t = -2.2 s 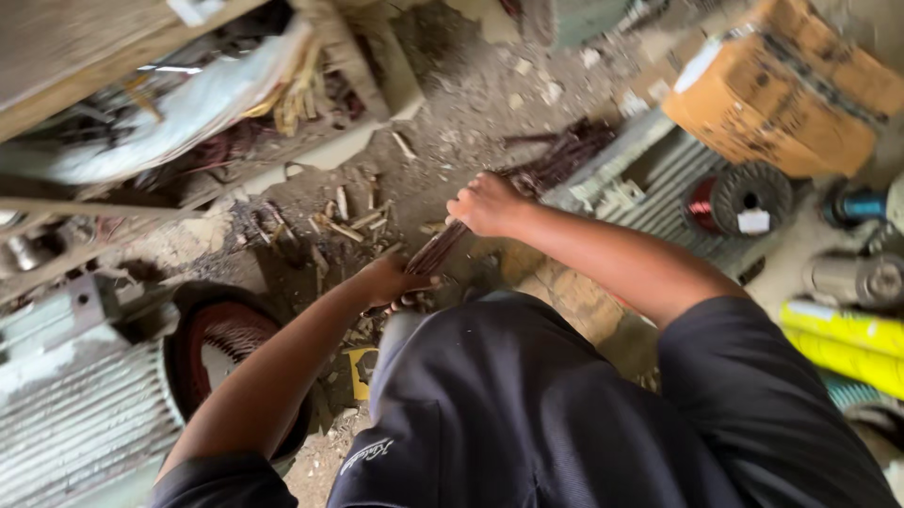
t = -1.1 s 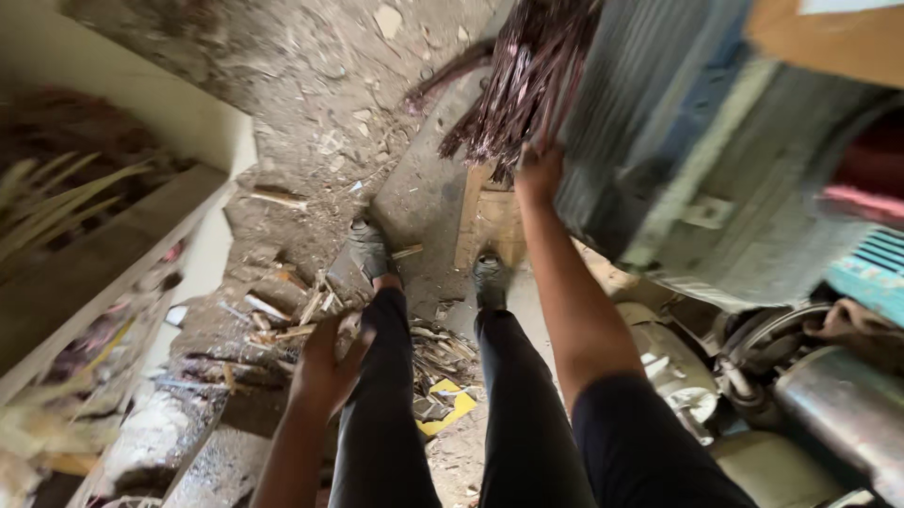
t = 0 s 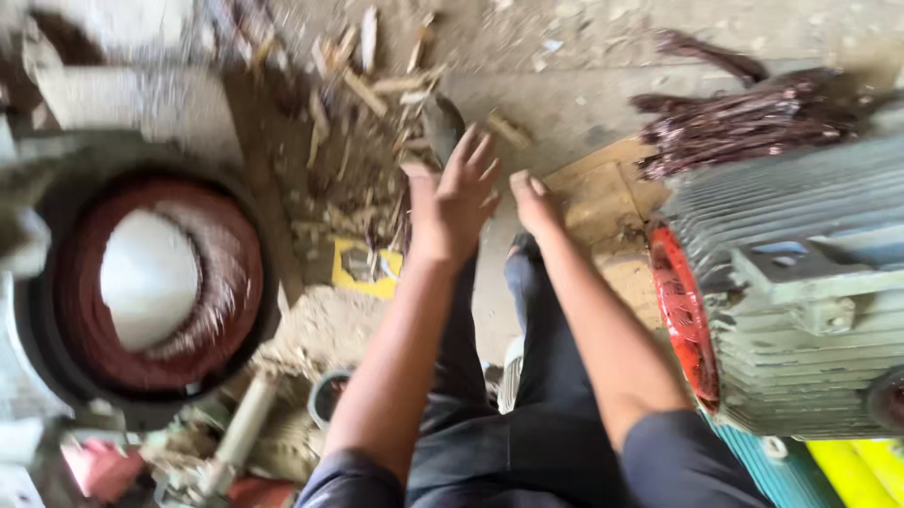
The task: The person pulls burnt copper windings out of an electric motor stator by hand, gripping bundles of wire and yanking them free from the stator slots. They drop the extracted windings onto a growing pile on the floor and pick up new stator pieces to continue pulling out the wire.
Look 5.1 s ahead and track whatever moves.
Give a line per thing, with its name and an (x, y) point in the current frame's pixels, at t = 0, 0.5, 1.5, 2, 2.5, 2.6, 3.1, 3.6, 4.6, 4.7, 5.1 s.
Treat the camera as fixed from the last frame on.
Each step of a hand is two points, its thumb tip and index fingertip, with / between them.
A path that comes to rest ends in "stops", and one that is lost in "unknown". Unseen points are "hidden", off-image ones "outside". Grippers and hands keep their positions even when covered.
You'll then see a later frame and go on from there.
U-shaped burnt copper winding bundle: hidden (401, 234) (414, 257) (344, 301) (131, 425) (98, 419) outside (179, 500) outside outside outside
yellowish insulation paper sleeve: hidden hidden hidden hidden hidden hidden outside (96, 457) outside outside outside
left hand: (410, 165)/(476, 137) (415, 281)/(455, 258) (432, 341)/(442, 339) (358, 355)/(333, 338) (76, 492)/(82, 459) (23, 500)/(44, 475) outside outside/(162, 493) outside outside outside/(5, 490)
right hand: (510, 155)/(521, 156) (463, 259)/(483, 239) (436, 236)/(428, 219) (356, 277)/(341, 271) (162, 484)/(80, 420) (169, 487)/(116, 420) outside outside outside outside outside

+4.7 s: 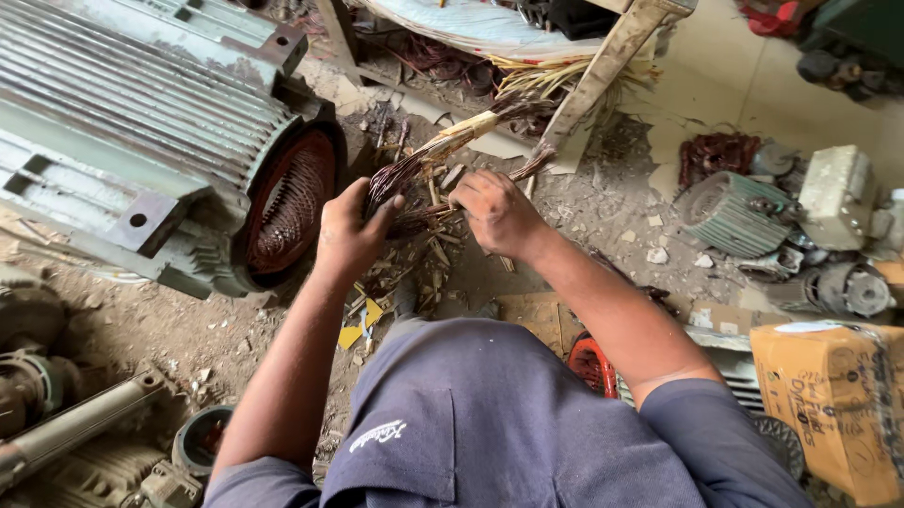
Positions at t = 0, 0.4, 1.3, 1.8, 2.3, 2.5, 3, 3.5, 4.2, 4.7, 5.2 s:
U-shaped burnt copper winding bundle: (398, 209) (372, 178) (378, 179) (392, 167) (391, 179) (391, 184) (392, 168) (394, 171) (384, 189) (384, 181) (377, 185)
cream insulation paper strip: (449, 209) (435, 186) (458, 169) (460, 158) (467, 148) (460, 149) (467, 128) (469, 138) (472, 158) (471, 158) (470, 150)
yellowish insulation paper sleeve: (459, 134) (436, 110) (424, 95) (427, 87) (410, 92) (426, 100) (404, 79) (414, 86) (422, 103) (417, 92) (398, 91)
left hand: (398, 201)/(383, 195) (365, 164)/(367, 164) (358, 161)/(369, 165) (377, 177)/(362, 172) (367, 175)/(379, 171) (369, 177)/(386, 188) (374, 166)/(387, 167) (384, 172)/(378, 164) (366, 171)/(379, 179) (371, 178)/(367, 165) (352, 168)/(367, 174)
right hand: (469, 204)/(454, 201) (459, 182)/(447, 176) (466, 156)/(469, 145) (469, 121)/(471, 146) (474, 124)/(471, 141) (468, 127)/(470, 146) (458, 124)/(459, 140) (423, 161)/(431, 165) (443, 189)/(433, 182) (443, 158)/(448, 172) (447, 172)/(443, 176)

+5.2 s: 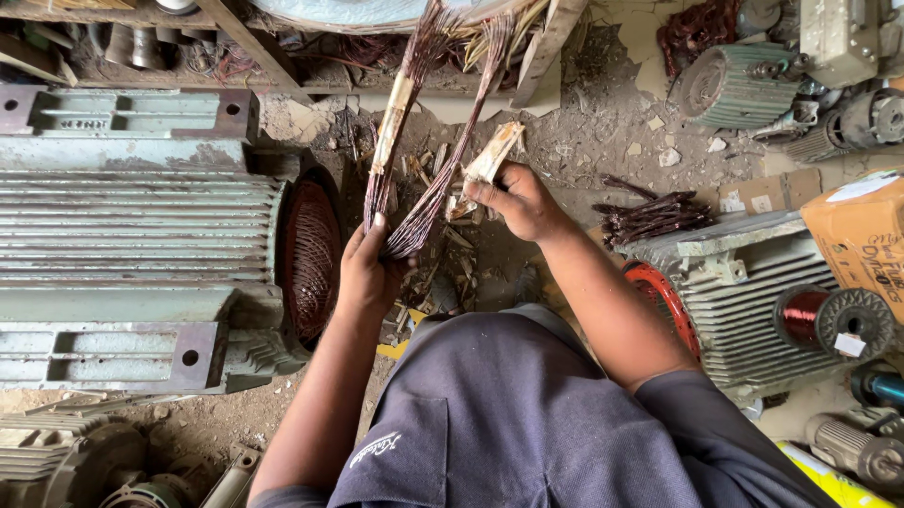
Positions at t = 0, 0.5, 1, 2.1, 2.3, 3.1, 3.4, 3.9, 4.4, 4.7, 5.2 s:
U-shaped burnt copper winding bundle: (407, 226) (403, 224) (403, 224) (422, 212) (419, 212) (428, 216) (422, 219) (353, 195) (414, 186) (445, 178) (485, 163)
cream insulation paper strip: (490, 158) (467, 159) (469, 162) (491, 151) (498, 152) (497, 155) (503, 163) hidden hidden hidden hidden
yellowish insulation paper sleeve: (391, 123) (389, 123) (381, 123) (402, 118) (402, 111) (419, 120) (407, 142) (330, 162) (428, 146) (470, 145) (497, 138)
left hand: (377, 220)/(392, 218) (374, 220)/(387, 225) (370, 221)/(383, 222) (393, 210)/(403, 208) (401, 211)/(401, 205) (416, 217)/(414, 213) (406, 225)/(405, 223) (352, 249)/(372, 245) (396, 241)/(373, 245) (423, 246)/(405, 225) (451, 212)/(462, 239)
right hand: (475, 190)/(471, 193) (470, 177)/(455, 136) (453, 173)/(457, 162) (469, 170)/(465, 160) (472, 166)/(469, 155) (465, 171)/(468, 169) (471, 180)/(478, 179) (448, 163)/(466, 124) (447, 147)/(442, 134) (484, 143)/(476, 127) (512, 127)/(505, 130)

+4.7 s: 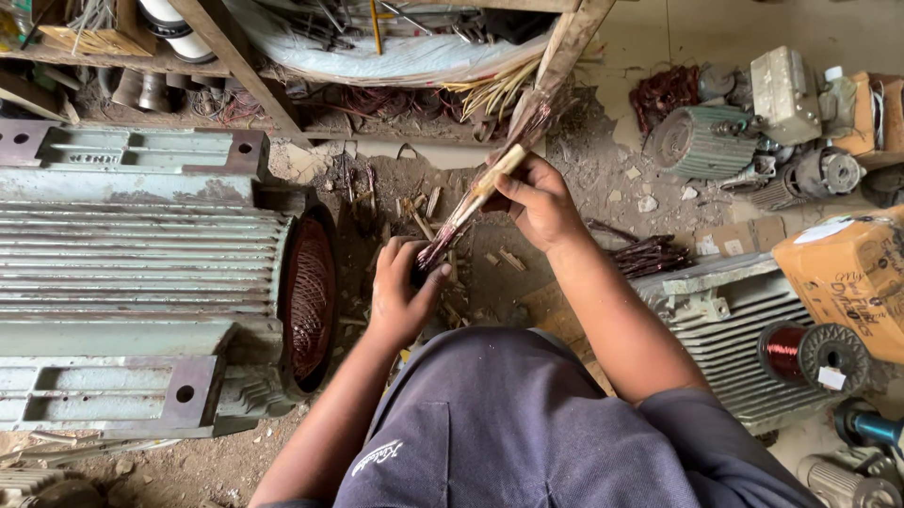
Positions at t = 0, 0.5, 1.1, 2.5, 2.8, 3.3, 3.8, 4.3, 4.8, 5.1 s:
U-shaped burnt copper winding bundle: (466, 209) (500, 197) (521, 186) (472, 193) (473, 192) (468, 195) (463, 197) (461, 196) (415, 208) (425, 243)
yellowish insulation paper sleeve: (490, 179) (512, 175) (533, 167) (490, 188) (493, 187) (483, 190) (475, 190) (484, 190) (433, 196) (429, 202)
left hand: (444, 272)/(427, 251) (468, 241)/(477, 268) (521, 232)/(507, 242) (456, 245)/(449, 259) (458, 248)/(445, 260) (453, 248)/(448, 261) (444, 249)/(448, 274) (452, 250)/(443, 261) (414, 250)/(410, 271) (394, 259)/(406, 287)
right hand: (503, 178)/(495, 164) (526, 165)/(519, 169) (542, 161)/(534, 165) (495, 174)/(491, 177) (494, 180)/(498, 185) (475, 195)/(473, 205) (463, 209)/(463, 216) (469, 207)/(474, 217) (500, 208)/(506, 219) (486, 214)/(495, 216)

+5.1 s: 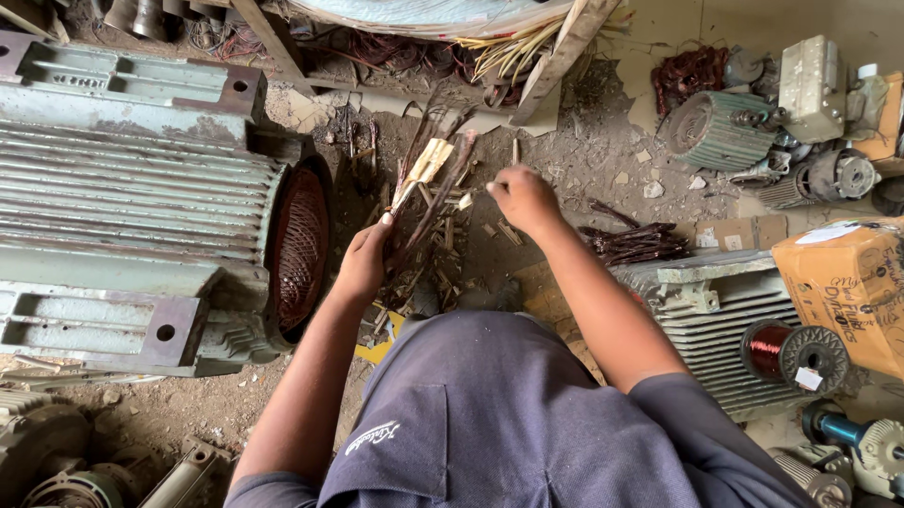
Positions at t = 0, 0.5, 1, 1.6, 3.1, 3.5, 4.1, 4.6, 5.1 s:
U-shaped burnt copper winding bundle: (420, 205) (436, 185) (446, 194) (457, 191) (452, 181) (464, 227) (482, 250) (501, 234) (495, 235)
yellowish insulation paper sleeve: (427, 162) (461, 174) (470, 198) (461, 215) (519, 204) hidden hidden hidden hidden
left hand: (386, 218)/(396, 248) (423, 239)/(406, 250) (430, 260)/(407, 251) (433, 251)/(405, 249) (461, 230)/(445, 251) (449, 250)/(446, 273) (469, 264)/(458, 236) (514, 269)/(497, 253) (500, 280)/(466, 244)
right hand: (486, 181)/(495, 184) (465, 181)/(480, 137) (489, 228)/(475, 184) (488, 211)/(481, 198) (540, 192)/(538, 191) (506, 201)/(480, 138) (506, 202)/(506, 197) (516, 211)/(507, 200) (522, 214)/(504, 200)

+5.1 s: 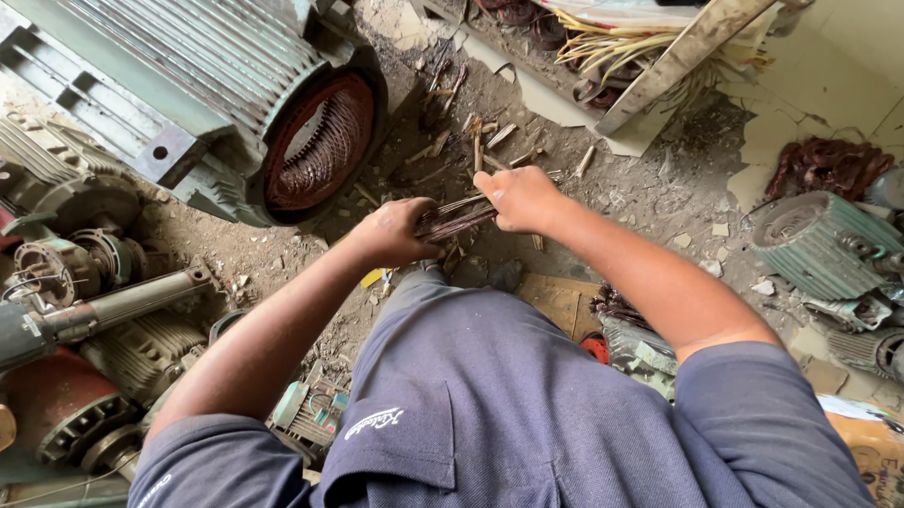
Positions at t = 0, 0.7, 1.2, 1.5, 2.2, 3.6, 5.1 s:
U-shaped burnt copper winding bundle: (460, 217) (475, 216) (471, 214) (465, 221) (474, 206) (459, 227) (652, 329)
left hand: (434, 258)/(428, 211) (457, 243)/(431, 192) (446, 222)/(425, 206) (436, 213)/(421, 188) (431, 226)/(429, 212) (431, 212)/(425, 196) (427, 229)/(404, 223)
right hand: (503, 212)/(492, 190) (534, 208)/(526, 204) (511, 225)/(517, 214) (480, 256)/(502, 249) (513, 215)/(527, 205) (474, 259)/(496, 253) (626, 314)/(629, 326)

